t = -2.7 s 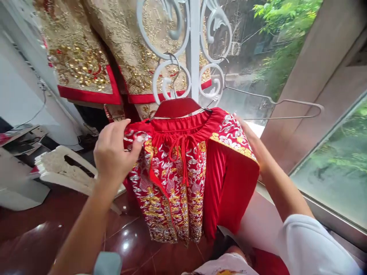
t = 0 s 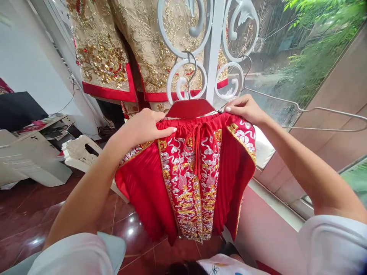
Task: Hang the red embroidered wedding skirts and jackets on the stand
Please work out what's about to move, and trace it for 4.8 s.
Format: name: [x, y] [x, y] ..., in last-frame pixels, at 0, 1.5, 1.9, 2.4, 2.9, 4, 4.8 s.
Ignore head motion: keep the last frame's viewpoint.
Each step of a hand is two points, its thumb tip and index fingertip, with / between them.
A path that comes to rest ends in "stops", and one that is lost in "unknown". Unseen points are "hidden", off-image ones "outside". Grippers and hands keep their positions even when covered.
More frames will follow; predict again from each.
red embroidered skirt: [188, 170] [185, 172] [190, 177] [188, 177] [186, 175] [186, 183] [187, 183]
left hand: [175, 131]/[160, 132] [160, 190]/[161, 181] [156, 188]/[154, 187] [164, 182]/[163, 181] [166, 180]/[160, 176] [163, 129]/[168, 142] [151, 131]/[160, 148]
right hand: [224, 107]/[229, 112] [215, 165]/[214, 165] [229, 172]/[230, 170] [234, 193]/[234, 174] unknown

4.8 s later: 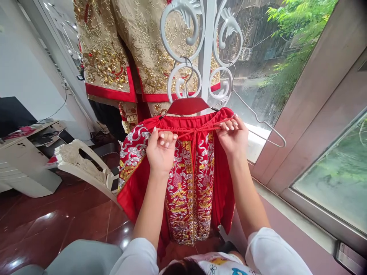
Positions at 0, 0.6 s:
left hand: [154, 123]/[162, 139] [161, 132]/[167, 136]
right hand: [234, 114]/[235, 127] [226, 111]/[217, 117]

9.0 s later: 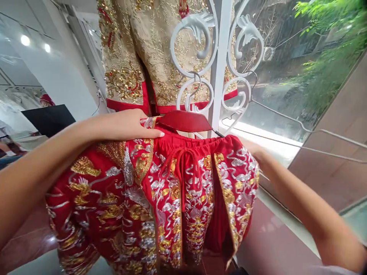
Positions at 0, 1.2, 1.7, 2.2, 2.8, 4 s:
red embroidered jacket: [106, 206] [129, 188] [127, 182] [131, 182] [137, 180] [150, 184]
left hand: [160, 136]/[138, 131] [162, 134]/[146, 136] [159, 133]/[144, 135] [162, 132]/[152, 130] [160, 131]/[152, 131] unknown

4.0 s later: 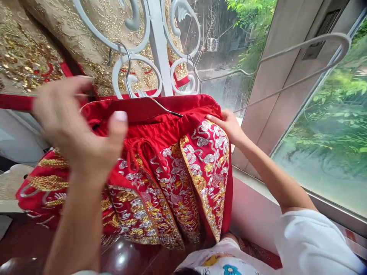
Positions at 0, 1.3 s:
red embroidered skirt: [181, 177] [170, 173]
red embroidered jacket: [103, 195] [115, 187]

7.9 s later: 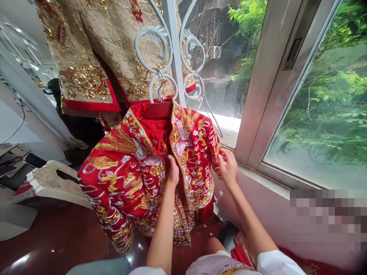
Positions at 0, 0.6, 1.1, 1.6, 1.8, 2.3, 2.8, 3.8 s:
red embroidered jacket: [155, 172] [157, 173] [153, 174] [160, 176] [162, 173] [163, 172] [160, 171] [170, 164]
right hand: [217, 158]/[215, 152] [172, 144]/[182, 126] [186, 144]/[179, 132] [175, 117]/[178, 107] [181, 111]/[184, 117] [187, 105]/[199, 115] [192, 106]/[201, 119] [189, 107]/[200, 118]

